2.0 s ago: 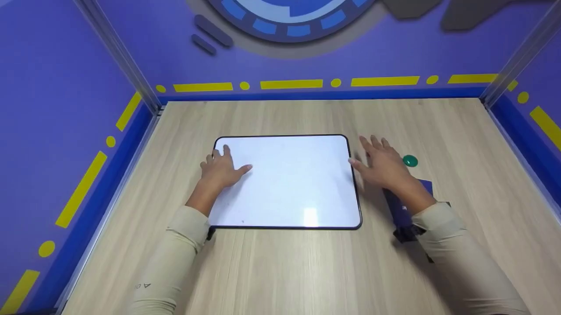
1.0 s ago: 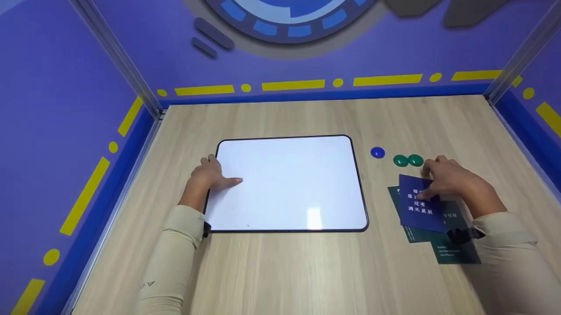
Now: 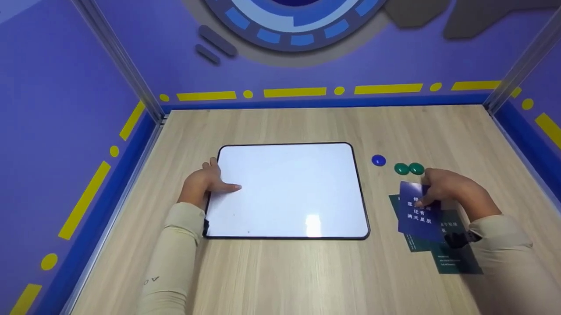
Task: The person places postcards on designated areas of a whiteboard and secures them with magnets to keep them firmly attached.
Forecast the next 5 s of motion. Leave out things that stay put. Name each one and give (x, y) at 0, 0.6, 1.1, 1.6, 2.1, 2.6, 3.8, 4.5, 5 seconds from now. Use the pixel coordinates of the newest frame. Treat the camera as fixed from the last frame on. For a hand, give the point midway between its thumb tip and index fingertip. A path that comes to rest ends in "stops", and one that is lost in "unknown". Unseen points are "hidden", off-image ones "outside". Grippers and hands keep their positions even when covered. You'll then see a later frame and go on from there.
navy blue postcard: (420, 212) (415, 205) (382, 199) (346, 193) (333, 183) stops
right hand: (421, 198) (414, 186) (379, 182) (347, 178) (339, 169) (338, 166) (363, 161) (425, 170) (417, 169)

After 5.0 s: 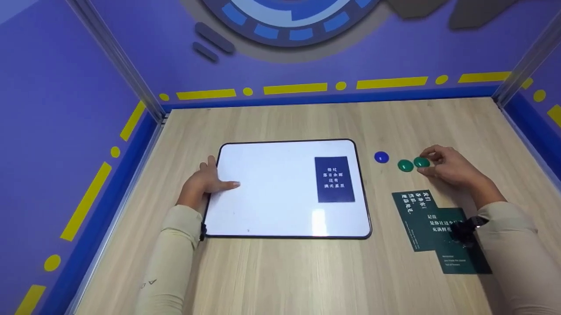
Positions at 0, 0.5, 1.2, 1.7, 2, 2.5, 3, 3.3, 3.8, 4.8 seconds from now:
round green magnet: (422, 163) (423, 162) (425, 161) (424, 161) (424, 161) (423, 161) (410, 155) (389, 155) (360, 168) (331, 157)
right hand: (422, 166) (422, 165) (424, 165) (423, 165) (422, 165) (422, 165) (409, 158) (390, 160) (361, 171) (332, 160)

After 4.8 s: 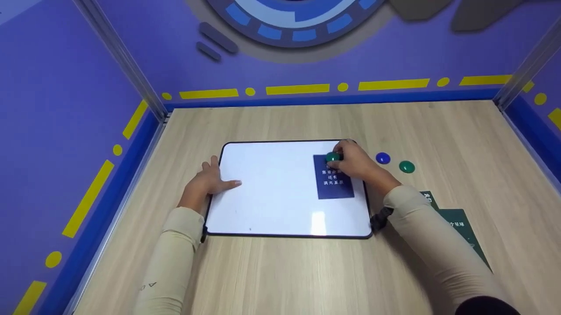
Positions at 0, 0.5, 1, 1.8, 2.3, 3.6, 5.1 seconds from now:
green postcard with planet drawing: (459, 229) (459, 229) (459, 229) (459, 229) (459, 229) (443, 223) (410, 196)
right hand: (334, 160) (332, 163) (332, 164) (332, 164) (337, 167) (424, 201) (405, 173)

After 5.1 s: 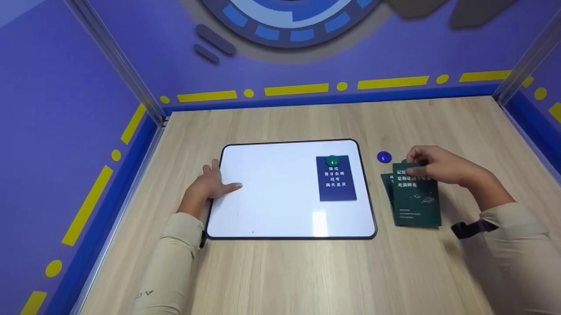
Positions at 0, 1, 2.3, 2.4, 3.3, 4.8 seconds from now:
green postcard with planet drawing: (415, 195) (303, 185) (296, 181) stops
right hand: (408, 171) (302, 168) (296, 161) (296, 161) (355, 147) (408, 167)

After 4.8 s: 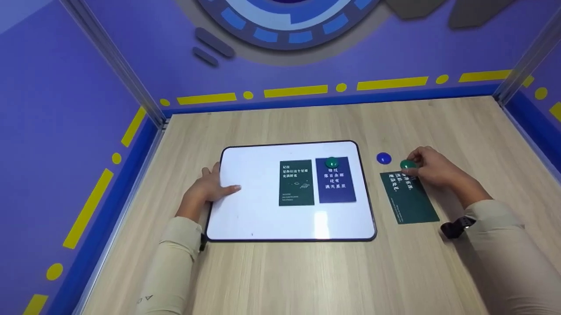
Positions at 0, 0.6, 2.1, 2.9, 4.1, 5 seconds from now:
round green magnet: (408, 164) (406, 163) (336, 159) (296, 165) stops
right hand: (407, 168) (406, 166) (334, 164) (295, 169) stops

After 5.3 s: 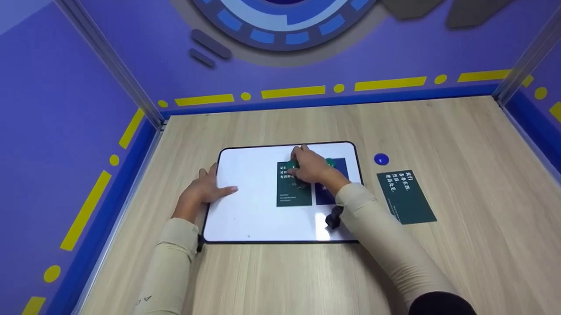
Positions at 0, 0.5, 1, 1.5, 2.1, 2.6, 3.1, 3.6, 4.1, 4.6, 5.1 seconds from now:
green postcard with vertical text: (406, 197) (406, 197) (406, 197) (403, 198) (400, 196) (399, 195) (398, 195) (395, 195) (394, 196) (360, 191) (288, 208)
right hand: (292, 168) (306, 163) (383, 163) (408, 178) (406, 185) (407, 182) (407, 181) (408, 181) (409, 177) (378, 165) (297, 178)

